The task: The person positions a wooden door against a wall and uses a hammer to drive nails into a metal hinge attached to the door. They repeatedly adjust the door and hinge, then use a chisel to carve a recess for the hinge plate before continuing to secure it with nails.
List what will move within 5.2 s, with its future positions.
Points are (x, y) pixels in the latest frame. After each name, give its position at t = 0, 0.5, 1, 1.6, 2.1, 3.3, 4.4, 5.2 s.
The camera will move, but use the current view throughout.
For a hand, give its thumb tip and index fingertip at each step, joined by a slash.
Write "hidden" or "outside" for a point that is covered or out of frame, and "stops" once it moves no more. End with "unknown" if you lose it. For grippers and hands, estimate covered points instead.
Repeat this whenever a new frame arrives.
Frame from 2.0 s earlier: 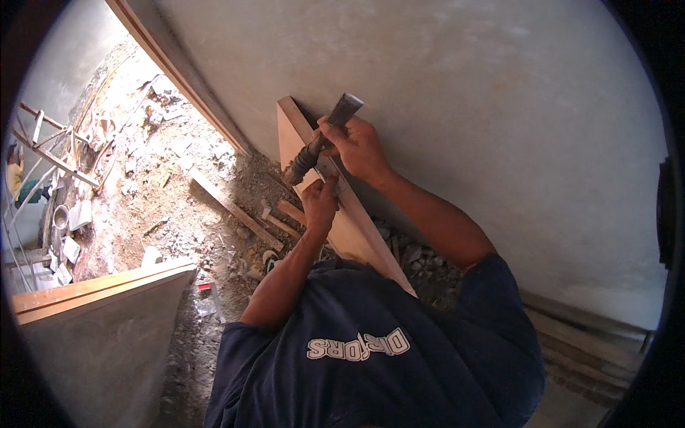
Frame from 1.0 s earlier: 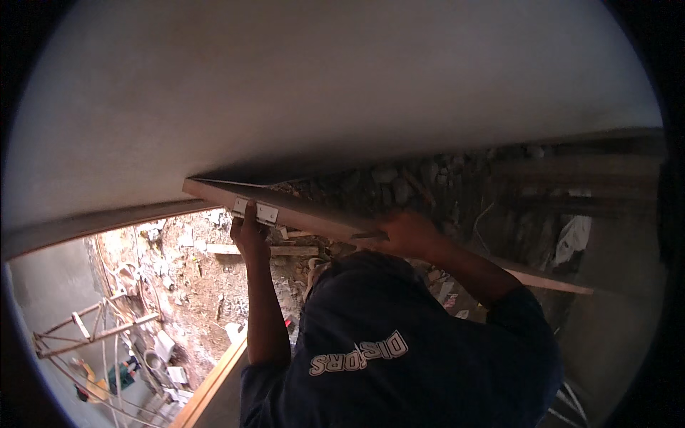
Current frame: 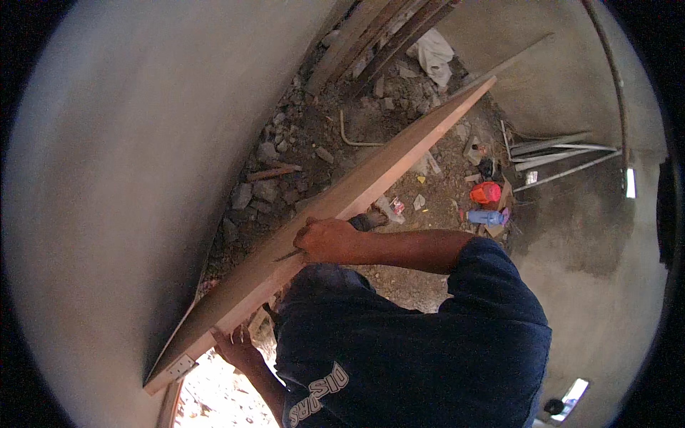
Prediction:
chisel with black wrapped handle: (334, 234) (334, 227) (311, 353) (377, 349) (408, 306) (423, 306) (402, 334) (367, 305)
light wooden panel door: (321, 216) (319, 217) (265, 256) stops
left hand: (211, 328)/(215, 330) (255, 317)/(247, 313) (314, 344)/(290, 340) (373, 349)/(377, 345) (398, 312)/(399, 309) (411, 313)/(418, 308) (394, 339)/(396, 338) (364, 306)/(364, 303)
right hand: (307, 260)/(307, 246) (305, 261)/(305, 241) (313, 375)/(302, 369) (358, 347)/(345, 339) (340, 266)/(336, 254) (339, 285)/(337, 272) (360, 281)/(363, 270) (257, 282)/(248, 280)

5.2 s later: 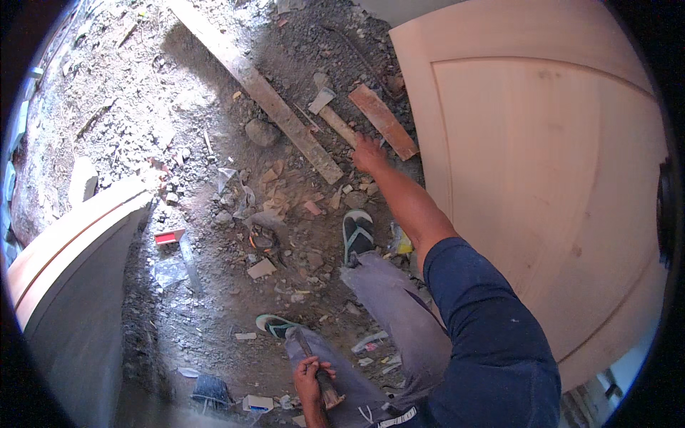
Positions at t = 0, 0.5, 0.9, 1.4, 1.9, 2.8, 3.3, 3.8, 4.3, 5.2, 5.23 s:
chisel with black wrapped handle: (316, 367) (307, 389) outside outside outside (510, 427) outside (502, 421) (494, 423) outside outside
wooden-handled hammer with hatchet head: (338, 124) (362, 211) outside outside outside outside (490, 406) (489, 410) (488, 407) stops
light wooden panel door: (541, 203) (541, 203) (541, 203) (541, 203) (541, 203) outside outside outside outside (501, 423) (501, 423)
left hand: (314, 362)/(312, 357) (298, 378)/(301, 367) outside outside outside (512, 426)/(512, 423) outside (508, 419)/(505, 418) (499, 421)/(495, 421) outside outside
right hand: (353, 152)/(359, 136) (372, 237)/(384, 221) outside/(428, 404) outside/(425, 422) outside (478, 422)/(475, 421) (481, 402)/(481, 398) (478, 408)/(480, 402) (477, 407)/(479, 401) (476, 410)/(477, 407) (475, 410)/(477, 407)

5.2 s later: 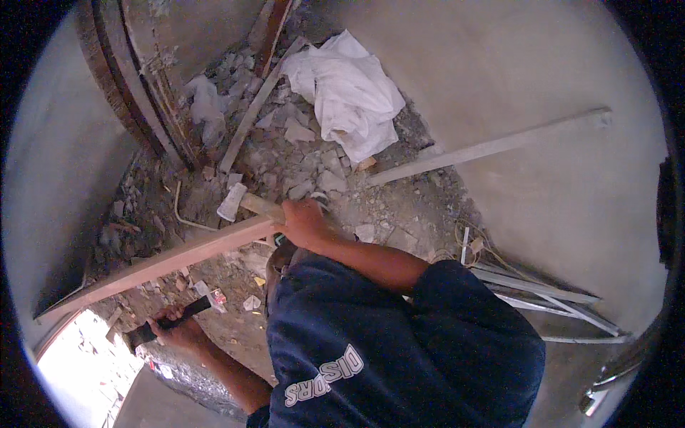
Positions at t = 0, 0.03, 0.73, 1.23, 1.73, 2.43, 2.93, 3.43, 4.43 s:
chisel with black wrapped handle: (169, 321) (169, 321) (166, 276) (158, 274) (160, 277) (162, 283) (162, 280) (160, 273) (160, 270)
wooden-handled hammer with hatchet head: (264, 209) (264, 208) (278, 177) (281, 168) (281, 171) (286, 158) stops
light wooden panel door: (177, 260) (178, 260) (182, 290) (169, 295) stops
left hand: (147, 318)/(164, 316) (147, 320)/(164, 317) (156, 268)/(162, 268) (147, 265)/(155, 267) (146, 269)/(156, 270) (146, 280)/(157, 278) (148, 277)/(157, 275) (146, 265)/(155, 267) (147, 262)/(155, 265)
right hand: (277, 226)/(289, 210) (277, 227)/(288, 211) (281, 196)/(287, 184) (286, 185)/(289, 181) (283, 186)/(287, 185) (285, 170)/(286, 169) (288, 169)/(289, 168) stops

